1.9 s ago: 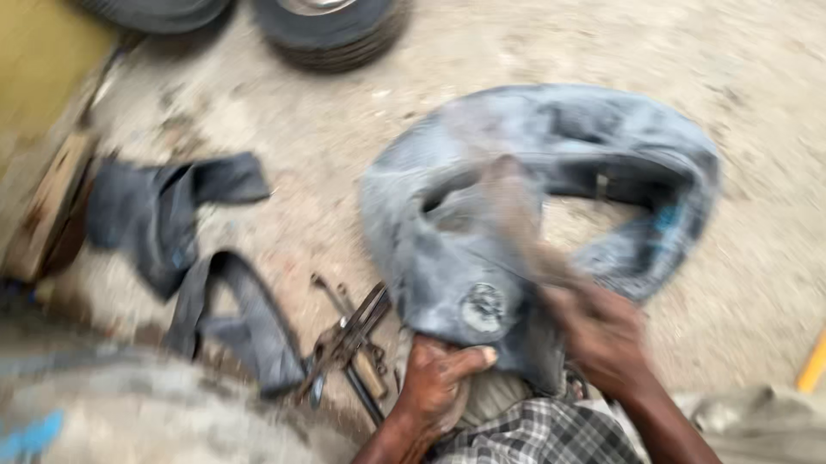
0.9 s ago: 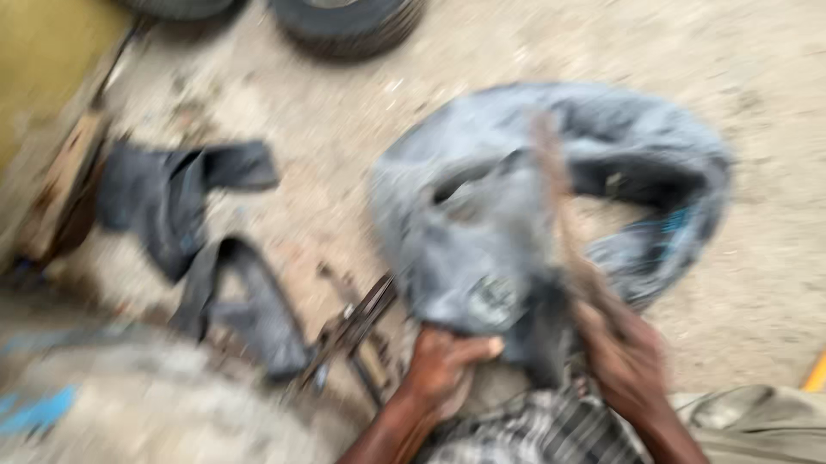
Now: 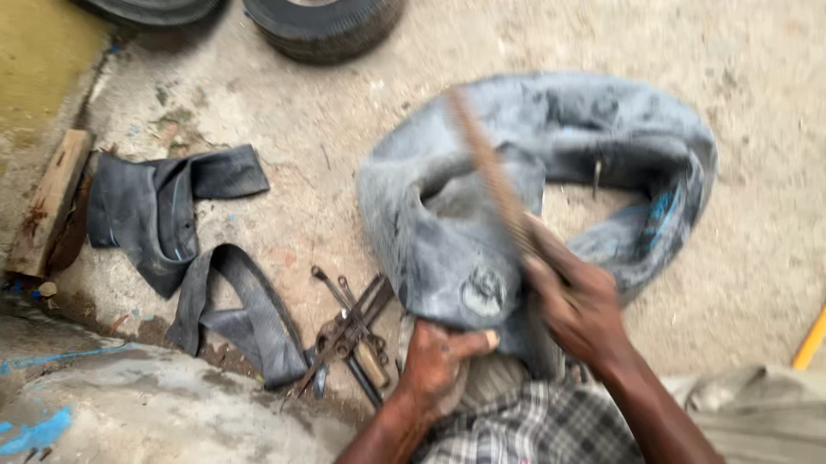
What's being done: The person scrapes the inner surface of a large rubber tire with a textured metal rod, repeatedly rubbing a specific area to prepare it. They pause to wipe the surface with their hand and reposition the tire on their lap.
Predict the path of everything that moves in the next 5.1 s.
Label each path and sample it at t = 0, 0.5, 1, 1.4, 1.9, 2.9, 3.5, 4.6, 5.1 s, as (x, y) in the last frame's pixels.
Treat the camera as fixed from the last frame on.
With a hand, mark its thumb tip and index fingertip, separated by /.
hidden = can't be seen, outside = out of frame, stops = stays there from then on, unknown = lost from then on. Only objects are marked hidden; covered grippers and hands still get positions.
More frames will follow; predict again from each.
large grey rubber inner tube: (527, 178) (531, 174) (531, 174) (528, 185) (527, 179) (522, 176) (506, 187) stops
rusty metal rasp: (499, 191) (530, 210) (500, 202) (447, 202) (456, 198) (457, 200) (563, 237) (520, 302) (526, 300)
left hand: (489, 341)/(481, 291) (494, 341)/(480, 286) (490, 338)/(476, 284) (498, 334)/(492, 303) (497, 335)/(489, 289) (492, 332)/(479, 286) (502, 334)/(503, 316) (491, 332)/(489, 307) (494, 326)/(489, 317)
right hand: (548, 284)/(549, 246) (561, 297)/(561, 257) (550, 292)/(549, 255) (526, 291)/(522, 256) (534, 285)/(530, 250) (536, 284)/(522, 245) (592, 296)/(585, 255) (574, 334)/(553, 298) (581, 325)/(558, 289)

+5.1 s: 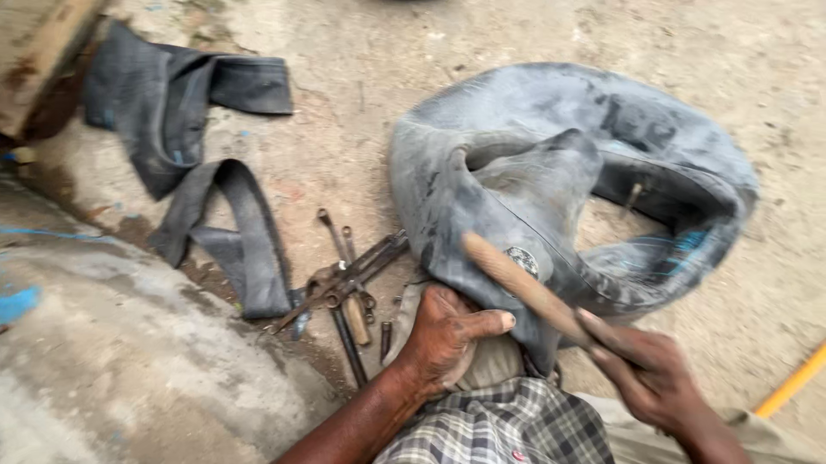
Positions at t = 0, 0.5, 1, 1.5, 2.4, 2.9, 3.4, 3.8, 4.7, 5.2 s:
rusty metal rasp: (542, 302) (541, 297) (520, 288) (486, 270) (520, 287) (502, 276) (483, 258) (510, 281) (595, 258) (575, 272)
left hand: (508, 319)/(504, 309) (507, 317)/(507, 275) (504, 314)/(504, 276) (506, 317)/(506, 277) (503, 313)/(504, 273) (506, 316)/(509, 275) (504, 314)/(501, 262) (508, 315)/(510, 274) (505, 313)/(503, 264) (505, 311)/(504, 265)
right hand: (591, 340)/(579, 300) (589, 332)/(577, 287) (580, 332)/(567, 288) (562, 330)/(546, 286) (583, 337)/(570, 294) (563, 331)/(547, 289) (551, 321)/(536, 277) (570, 323)/(556, 281) (625, 316)/(617, 270) (609, 328)/(601, 285)

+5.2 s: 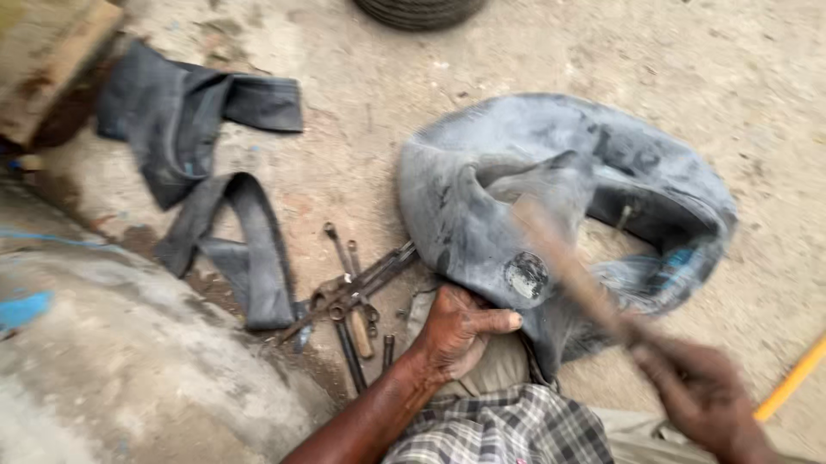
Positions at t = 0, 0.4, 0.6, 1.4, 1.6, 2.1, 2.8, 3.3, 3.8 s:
rusty metal rasp: (581, 284) (572, 227) (485, 248) (590, 257) (558, 263) (557, 327) (448, 239) stops
left hand: (515, 320)/(512, 278) (513, 319)/(507, 276) (522, 319)/(520, 285) (466, 336)/(467, 313) (489, 327)/(482, 290) (514, 327)/(516, 299) (512, 321)/(514, 275) (516, 317)/(518, 285) (513, 317)/(510, 270)
right hand: (613, 337)/(605, 296) (597, 312)/(589, 275) (554, 323)/(544, 283) (599, 337)/(608, 298) (586, 342)/(590, 300) (595, 375)/(588, 334) (549, 315)/(540, 281) (556, 323)/(543, 285) (546, 309)/(531, 271)

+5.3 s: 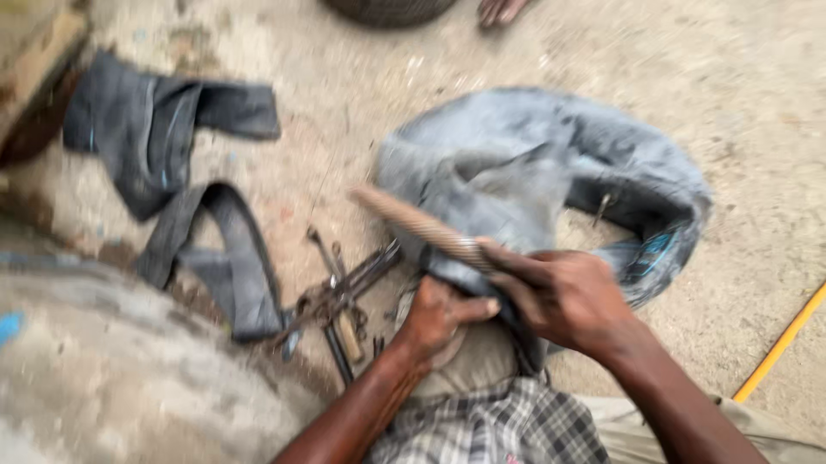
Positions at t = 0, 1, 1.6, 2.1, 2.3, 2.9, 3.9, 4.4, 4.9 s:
rusty metal rasp: (439, 236) (453, 220) (578, 250) (526, 277) (525, 307) (529, 294) (525, 288) (519, 293) (530, 294)
left hand: (500, 306)/(501, 277) (494, 305)/(494, 263) (442, 325)/(455, 314) (497, 314)/(496, 285) (498, 313)/(492, 270) (501, 312)/(498, 288) (501, 306)/(499, 280) (494, 303)/(492, 269) (504, 303)/(501, 268)
right hand: (531, 297)/(518, 260) (537, 294)/(527, 257) (597, 338)/(604, 301) (570, 349)/(571, 310) (563, 355)/(561, 316) (566, 350)/(562, 312) (564, 338)/(560, 301) (556, 332)/(555, 290) (567, 329)/(567, 286)

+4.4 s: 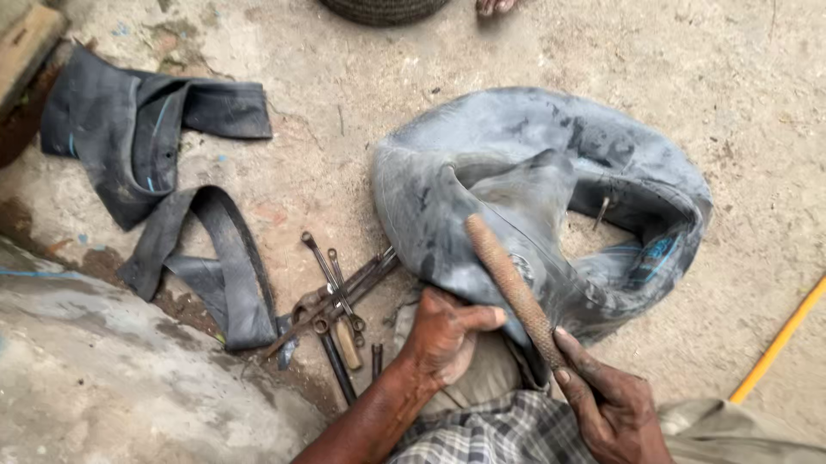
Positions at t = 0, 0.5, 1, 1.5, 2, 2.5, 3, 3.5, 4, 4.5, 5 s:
rusty metal rasp: (524, 304) (536, 306) (532, 306) (537, 309) (530, 301) (533, 306) (531, 300) (529, 293) (536, 292) (538, 305) (534, 305)
right hand: (562, 344)/(561, 301) (575, 342)/(574, 298) (574, 332)/(573, 309) (581, 346)/(577, 303) (572, 339)/(573, 299) (575, 340)/(573, 294) (580, 348)/(581, 307) (569, 328)/(571, 283) (582, 339)/(586, 303) (579, 337)/(577, 293) (583, 322)/(582, 274)

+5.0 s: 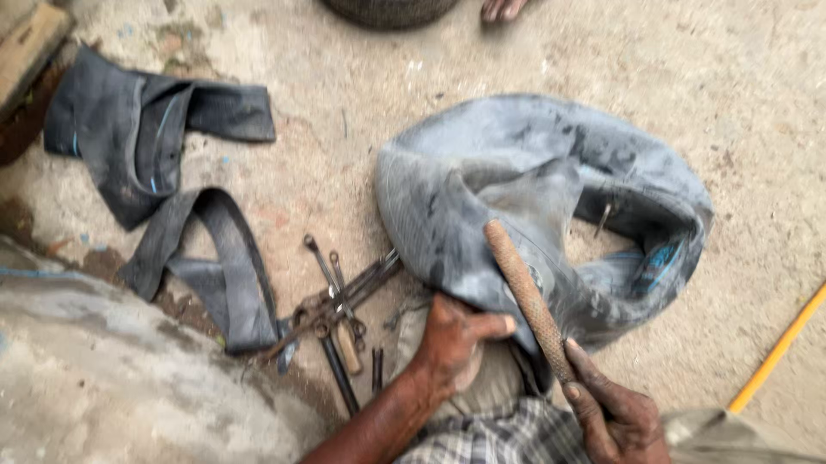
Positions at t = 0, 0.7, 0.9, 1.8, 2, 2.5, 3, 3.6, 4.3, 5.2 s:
large grey rubber inner tube: (539, 202) (548, 204) (538, 205) (539, 206) (541, 206) (541, 203) (549, 204) (551, 203) (535, 222) (539, 208)
rusty metal rasp: (537, 313) (478, 190) (583, 241) (566, 206) (524, 274) (519, 268) (538, 268) (525, 270) (508, 320) (501, 325)
left hand: (511, 322)/(508, 290) (508, 321)/(508, 275) (514, 316)/(496, 293) (506, 320)/(503, 282) (512, 324)/(505, 289) (511, 321)/(510, 295) (495, 315)/(490, 297) (461, 333)/(466, 320) (447, 366)/(447, 336) (484, 339)/(477, 304)
right hand: (587, 332)/(586, 284) (548, 280)/(546, 243) (591, 319)/(588, 290) (574, 284)/(576, 240) (560, 334)/(553, 289) (564, 328)/(557, 284) (576, 334)/(577, 295) (554, 337)/(554, 298) (541, 389)/(545, 346) (547, 383)/(542, 341)

